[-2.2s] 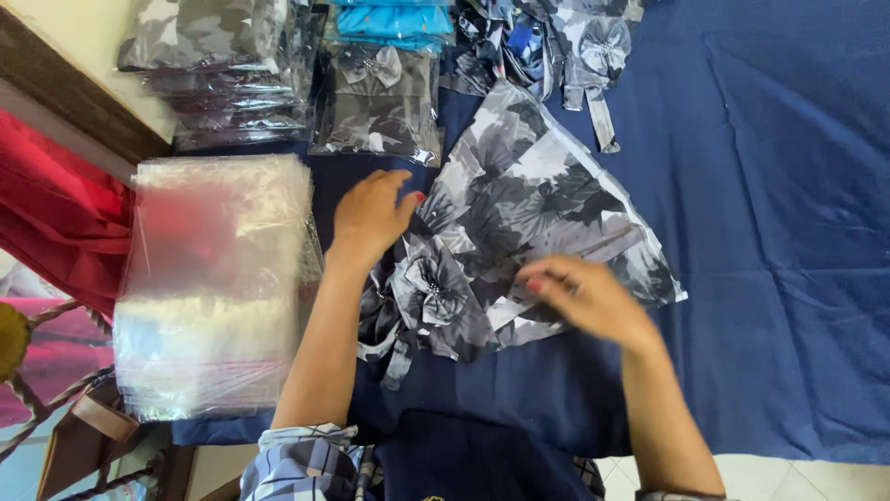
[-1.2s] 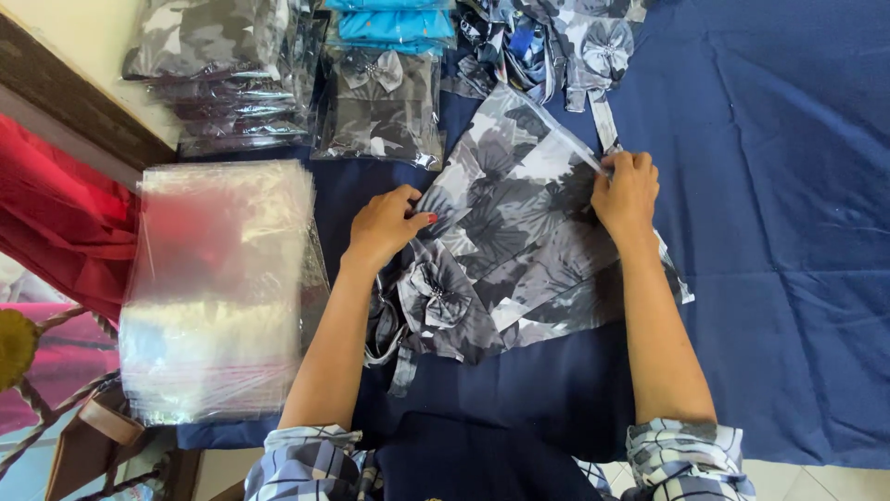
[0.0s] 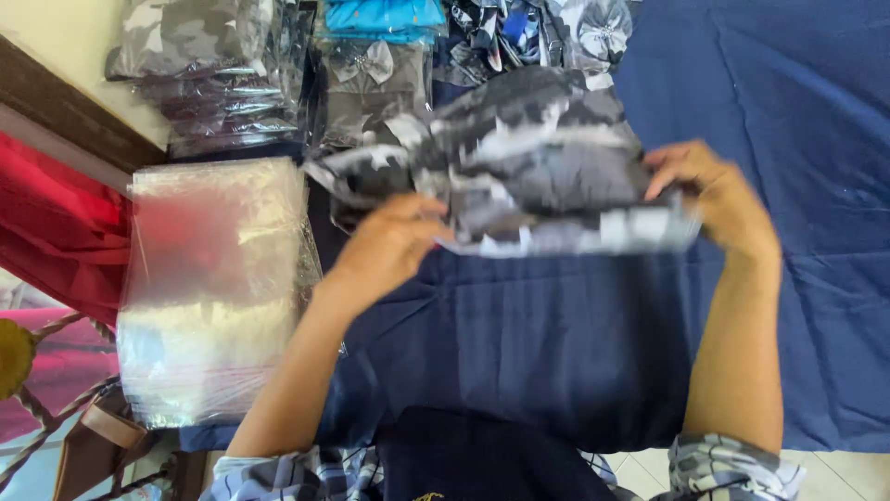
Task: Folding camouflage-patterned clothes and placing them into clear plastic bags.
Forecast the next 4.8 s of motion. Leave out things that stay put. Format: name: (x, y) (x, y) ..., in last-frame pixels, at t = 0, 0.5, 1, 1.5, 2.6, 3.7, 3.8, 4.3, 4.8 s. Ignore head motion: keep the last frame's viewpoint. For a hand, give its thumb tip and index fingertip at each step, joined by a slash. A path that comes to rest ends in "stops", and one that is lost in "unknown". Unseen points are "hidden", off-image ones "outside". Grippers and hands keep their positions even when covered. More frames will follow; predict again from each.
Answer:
grey camouflage dress with bow: (508, 170) (491, 217) (493, 210) (493, 205) (479, 213) (479, 198) stops
left hand: (430, 244)/(454, 238) (386, 248)/(393, 230) (363, 255)/(378, 226) (337, 210)/(342, 216) (431, 320)/(433, 289) (417, 252)/(428, 231) (417, 249)/(424, 238) (395, 265)/(406, 253) (475, 263)/(469, 222)
right hand: (672, 210)/(650, 196) (620, 255)/(622, 237) (577, 333)/(563, 310) (600, 311)/(589, 305) (637, 299)/(623, 286) (573, 202)/(578, 187) (546, 224)/(546, 201) (514, 244)/(531, 200) (487, 252)/(494, 208)

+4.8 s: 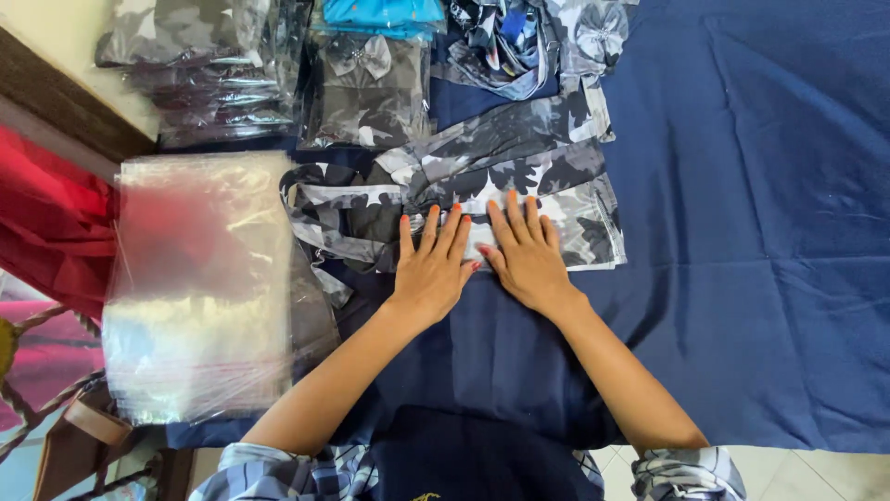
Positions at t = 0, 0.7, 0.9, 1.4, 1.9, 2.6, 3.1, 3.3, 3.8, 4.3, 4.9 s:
grey camouflage dress with bow: (473, 192) (474, 196) (470, 195) (470, 206) (472, 219) (467, 232) (468, 240) stops
left hand: (473, 259)/(467, 218) (472, 265)/(479, 240) (456, 261)/(463, 252) (451, 271)/(466, 261) (429, 196)/(420, 160) (411, 188)/(417, 183) (401, 207)/(410, 203) (399, 210)/(405, 214) (388, 214)/(399, 210) (387, 216)/(396, 213) (477, 250)/(467, 207)
right hand: (485, 249)/(492, 205) (572, 232)/(594, 192) (567, 277)/(566, 234) (614, 271)/(594, 263) (547, 198)/(536, 179) (580, 179)/(583, 170) (585, 247)/(580, 238) (601, 248)/(593, 243) (603, 247)/(606, 219) (612, 242)/(611, 237) (475, 229)/(483, 185)

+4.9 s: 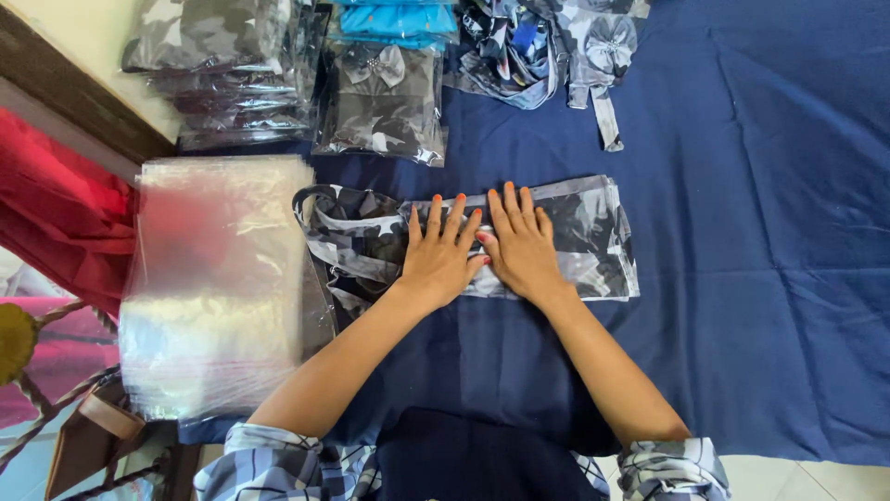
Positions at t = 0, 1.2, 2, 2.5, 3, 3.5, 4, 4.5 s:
grey camouflage dress with bow: (476, 245) (472, 244) (472, 247) (469, 246) (475, 249) (485, 248) (497, 247) (495, 247)
left hand: (485, 256)/(476, 213) (292, 198)/(295, 187) (321, 262)/(314, 208) (290, 252)/(291, 234) (301, 233)/(296, 204) (367, 224)/(384, 188) (433, 242)/(447, 197) (359, 230)/(361, 199)
right hand: (483, 234)/(492, 192) (547, 225)/(576, 193) (542, 225)/(571, 190) (450, 246)/(453, 203) (453, 244)/(453, 206) (412, 264)/(405, 227) (447, 243)/(436, 216) (475, 225)/(458, 227)

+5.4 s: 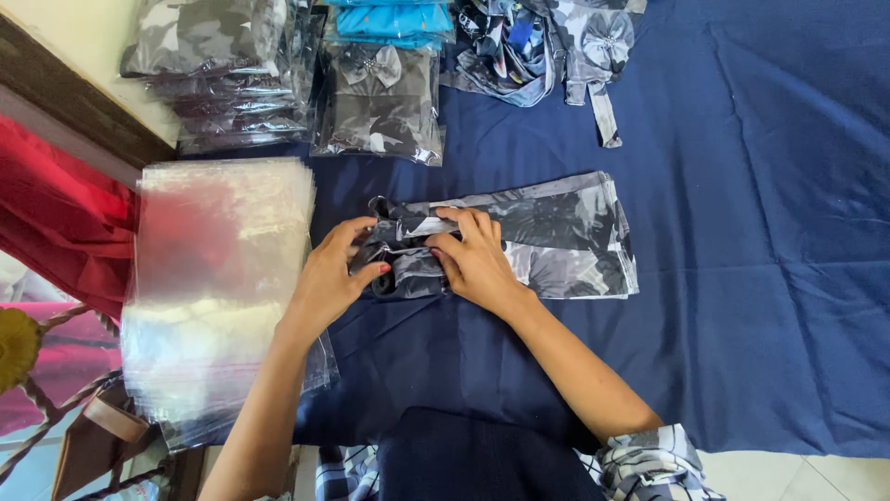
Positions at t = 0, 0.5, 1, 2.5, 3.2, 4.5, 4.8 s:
grey camouflage dress with bow: (498, 244) (497, 244) (496, 245) (520, 256) (528, 274) (516, 285) (513, 286)
left hand: (385, 267)/(375, 222) (347, 243)/(354, 228) (377, 258)/(358, 252) (441, 275)/(426, 232) (458, 195)/(497, 225) (493, 252)/(486, 237) (500, 252)/(497, 238)
right hand: (436, 250)/(430, 245) (442, 240)/(434, 227) (440, 243)/(438, 228) (432, 310)/(444, 251) (563, 244)/(557, 248) (543, 255)/(562, 224) (530, 267)/(540, 241)

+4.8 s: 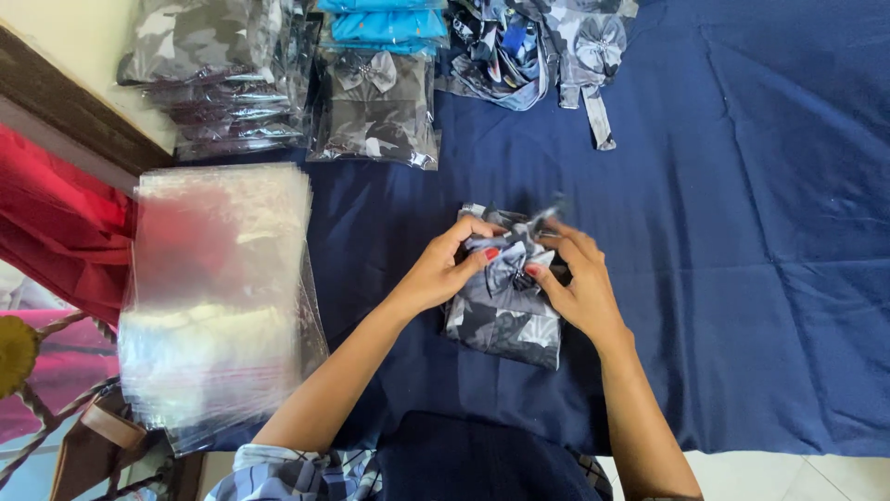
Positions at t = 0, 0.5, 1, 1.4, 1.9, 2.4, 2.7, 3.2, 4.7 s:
grey camouflage dress with bow: (509, 287) (511, 290) (506, 286) (509, 287) (506, 288) (479, 244) (475, 236) stops
left hand: (495, 252)/(492, 239) (490, 262)/(485, 250) (480, 247)/(467, 208) (485, 241)/(473, 197) (475, 252)/(462, 209) (434, 218)/(418, 176) (428, 216)/(410, 174) (472, 247)/(465, 206) (440, 270)/(443, 233)
right hand: (526, 267)/(535, 241) (541, 293)/(540, 265) (531, 259)/(540, 241) (546, 255)/(558, 237) (542, 268)/(553, 251) (513, 218)/(519, 199) (498, 203)/(505, 189) (476, 231)/(487, 194) (517, 218)/(526, 206)

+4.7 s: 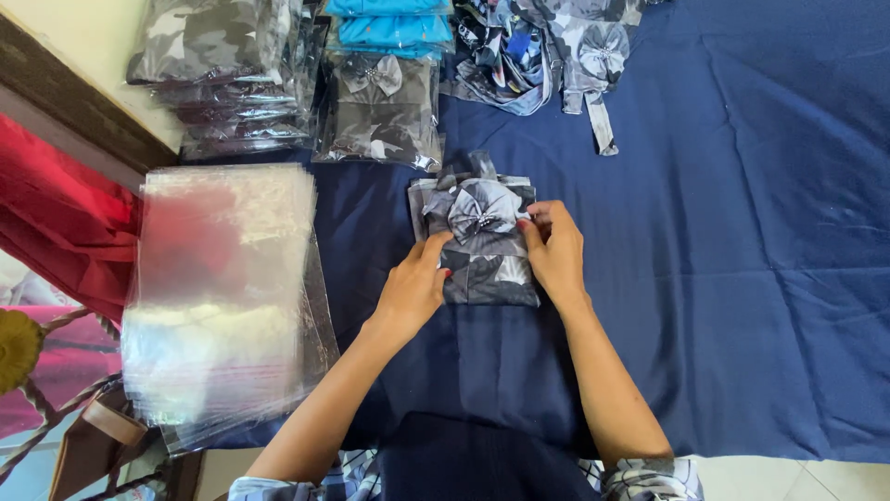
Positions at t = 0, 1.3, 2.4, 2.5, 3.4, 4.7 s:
clear plastic bag: hidden (235, 287) (398, 162) (425, 164) (467, 180) (462, 186)
left hand: (445, 272)/(448, 236) (268, 332)/(255, 329) (436, 235)/(425, 238) (453, 232)/(441, 233) (471, 254)/(483, 226) (463, 259)/(479, 229)
right hand: (522, 222)/(531, 210) (531, 214)/(539, 206) (485, 274)/(471, 246) (483, 257)/(480, 254) (564, 200)/(524, 197) (510, 230)/(518, 205)

